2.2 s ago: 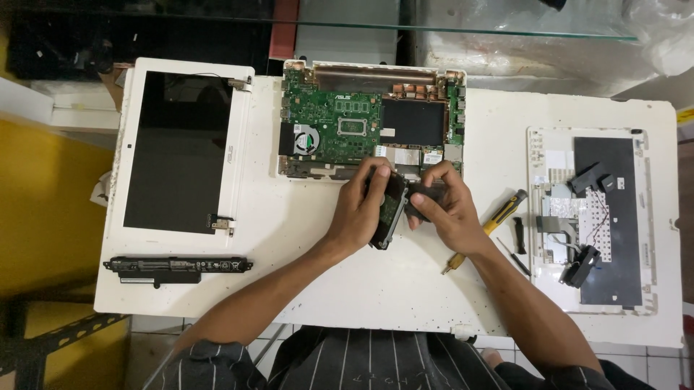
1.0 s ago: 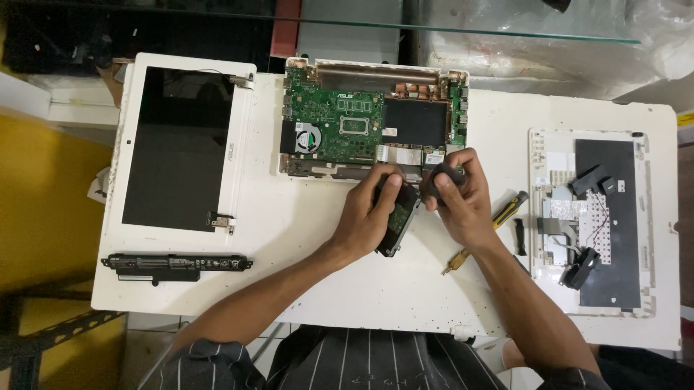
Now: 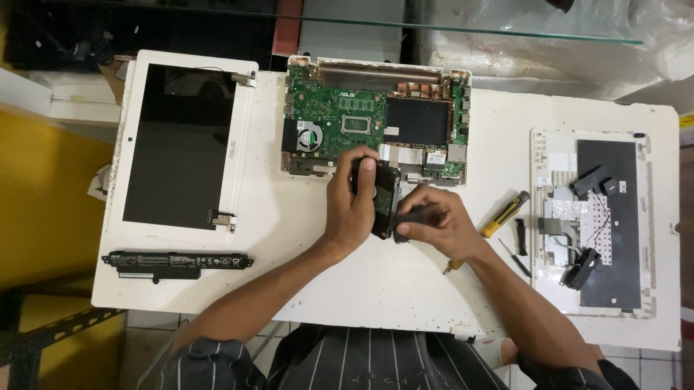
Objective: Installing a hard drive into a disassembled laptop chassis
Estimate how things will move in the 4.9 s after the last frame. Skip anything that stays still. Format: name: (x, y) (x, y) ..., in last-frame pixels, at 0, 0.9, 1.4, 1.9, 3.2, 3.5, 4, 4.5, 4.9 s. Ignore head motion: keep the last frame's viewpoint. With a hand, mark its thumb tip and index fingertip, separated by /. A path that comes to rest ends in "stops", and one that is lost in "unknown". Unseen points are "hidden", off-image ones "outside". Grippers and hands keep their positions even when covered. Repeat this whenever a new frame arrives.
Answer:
small dark flexible sheet: (411, 222) (408, 236) (410, 235) (410, 234) (408, 233) (409, 231) (412, 220) stops
right hand: (397, 229)/(400, 216) (394, 248)/(397, 235) (396, 245)/(398, 233) (396, 245)/(399, 235) (392, 245)/(399, 234) (391, 239)/(397, 230) (404, 222)/(407, 214) (403, 227)/(409, 221) (405, 214)/(415, 213)

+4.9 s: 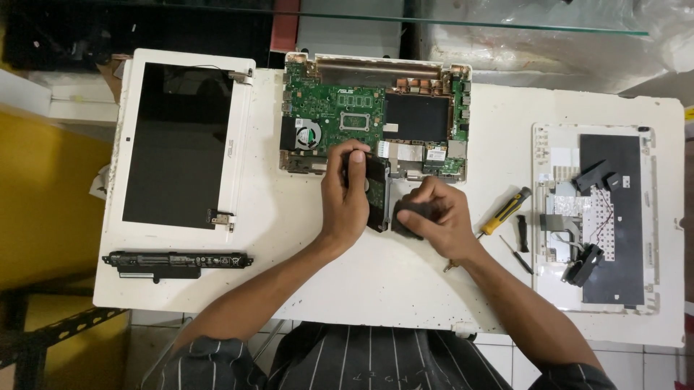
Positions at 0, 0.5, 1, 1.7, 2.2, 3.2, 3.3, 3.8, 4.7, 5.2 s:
small dark flexible sheet: (411, 217) (411, 220) (398, 243) (399, 242) (412, 218) (411, 220) (403, 228) (402, 243) (409, 227) (401, 215)
right hand: (404, 212)/(414, 211) (402, 221)/(413, 216) (386, 251)/(395, 242) (389, 252)/(394, 243) (403, 220)/(412, 216) (403, 220)/(418, 219) (392, 234)/(403, 228) (392, 250)/(405, 246) (393, 232)/(407, 225) (387, 216)/(408, 203)

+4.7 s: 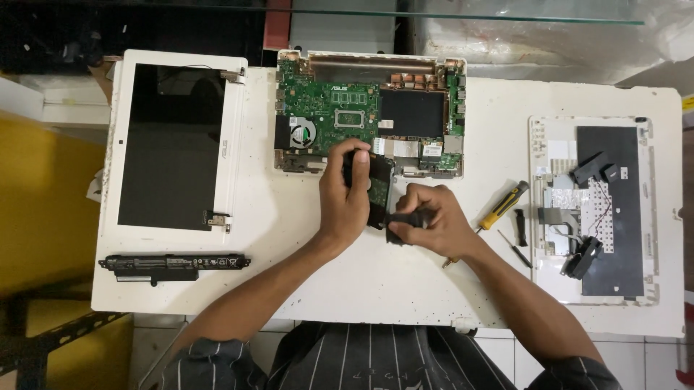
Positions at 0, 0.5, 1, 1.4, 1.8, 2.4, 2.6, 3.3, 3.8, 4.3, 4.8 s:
black hard drive with green circuit board: (373, 190) (367, 186) (362, 183) (370, 189) (354, 170) (373, 187) (371, 184) (363, 178) (362, 179) (362, 179) (367, 185)
small dark flexible sheet: (406, 224) (396, 212) (387, 206) (391, 214) (400, 205) (393, 209) (398, 209) (411, 194) (412, 183) (410, 161) (406, 182)
left hand: (356, 150)/(364, 144) (352, 150)/(358, 143) (347, 150)/(352, 140) (361, 157)/(363, 145) (339, 140)/(344, 130) (364, 153)/(367, 146) (362, 151)/(364, 143) (350, 146)/(356, 140) (349, 147)/(356, 138) (351, 147)/(356, 140) (355, 146)/(365, 141)
right hand: (389, 230)/(403, 223) (383, 213)/(404, 200) (377, 207)/(390, 213) (380, 215)/(395, 224) (404, 202)/(416, 217) (383, 213)/(400, 221) (391, 212)/(409, 222) (423, 191)/(425, 205) (421, 183)/(435, 159) (425, 165)/(425, 151) (406, 184)/(412, 167)

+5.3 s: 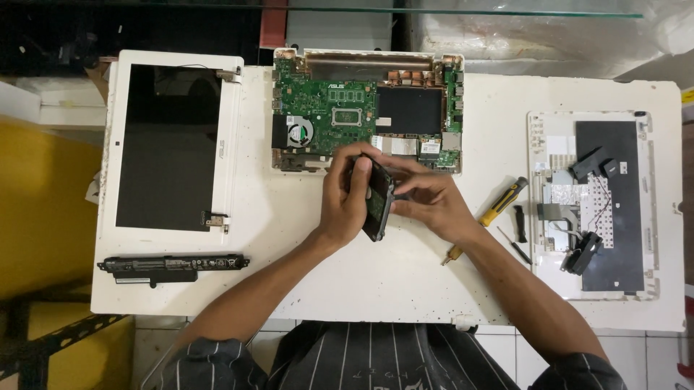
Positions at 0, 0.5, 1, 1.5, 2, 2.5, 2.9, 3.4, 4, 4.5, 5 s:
black hard drive with green circuit board: (374, 198) (358, 177) (364, 180) (369, 184) (369, 182) (369, 183) (368, 183) (367, 186) (371, 187) stops
small dark flexible sheet: (402, 193) (409, 181) (403, 187) (405, 195) (401, 197) (403, 195) (403, 199) (403, 206) (404, 210) (411, 200) (420, 193)
left hand: (364, 156)/(378, 152) (345, 150)/(346, 136) (360, 154)/(355, 140) (364, 153)/(362, 142) (366, 151)/(364, 143) (369, 153)/(365, 143) (366, 153)/(363, 142) (364, 156)/(362, 143) (366, 156)/(365, 146) (371, 159)/(371, 149) (378, 163)/(374, 150)
right hand: (388, 210)/(388, 201) (409, 178)/(412, 164) (399, 179)/(399, 179) (401, 186)/(403, 177) (393, 190)/(395, 199) (394, 198)/(395, 198) (388, 197)/(393, 209) (387, 204)/(398, 214) (388, 211)/(403, 222) (394, 200)/(404, 214) (402, 184)/(414, 206)

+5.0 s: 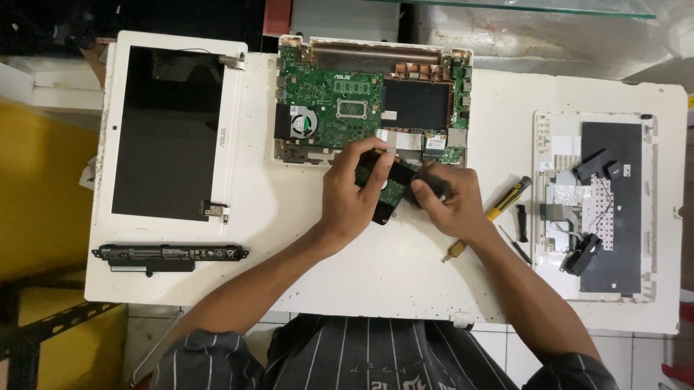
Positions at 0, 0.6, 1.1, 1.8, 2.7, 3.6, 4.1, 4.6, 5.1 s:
small dark flexible sheet: (427, 188) (405, 209) (412, 196) (412, 197) (410, 197) (419, 184) (415, 184) (417, 185) (410, 192)
left hand: (387, 157)/(383, 144) (376, 147)/(373, 133) stops
right hand: (409, 179)/(420, 202) (389, 208)/(410, 219) (395, 192)/(410, 207) (392, 193)/(405, 206) (390, 196)/(402, 207) (404, 177)/(405, 179) (402, 187)/(402, 183) (402, 186)/(408, 187) (393, 198)/(399, 195)

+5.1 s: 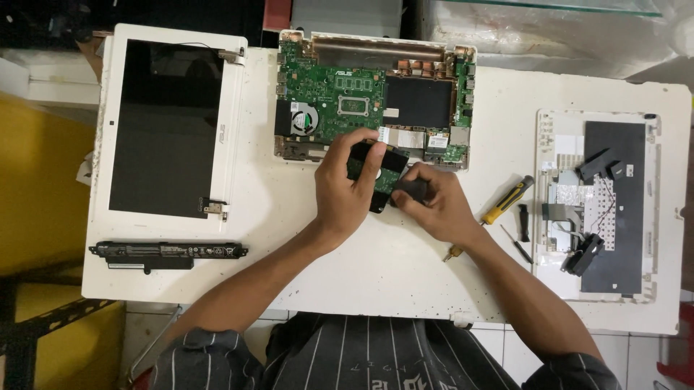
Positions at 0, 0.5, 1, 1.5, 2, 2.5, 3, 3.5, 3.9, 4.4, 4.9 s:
small dark flexible sheet: (411, 191) (409, 194) (415, 190) (423, 182) (421, 184) (408, 198) (425, 179) (427, 174) (426, 178) (409, 191) (411, 191)
left hand: (379, 148)/(375, 136) (378, 146)/(375, 132) (380, 149)/(377, 136) (382, 150)/(379, 137) (383, 150)/(378, 138) (375, 145)/(372, 131) (386, 153)/(380, 140) (389, 150)/(384, 136) (388, 148)/(383, 133) (374, 145)/(369, 129) (362, 138)/(359, 123)
right hand: (394, 196)/(400, 193) (394, 200)/(399, 195) (398, 193)/(402, 190) (406, 182)/(408, 181) (403, 183)/(405, 187) (390, 202)/(395, 208) (406, 176)/(412, 186) (408, 173)/(412, 184) (404, 174)/(408, 188) (391, 195)/(396, 206) (398, 189)/(399, 190)

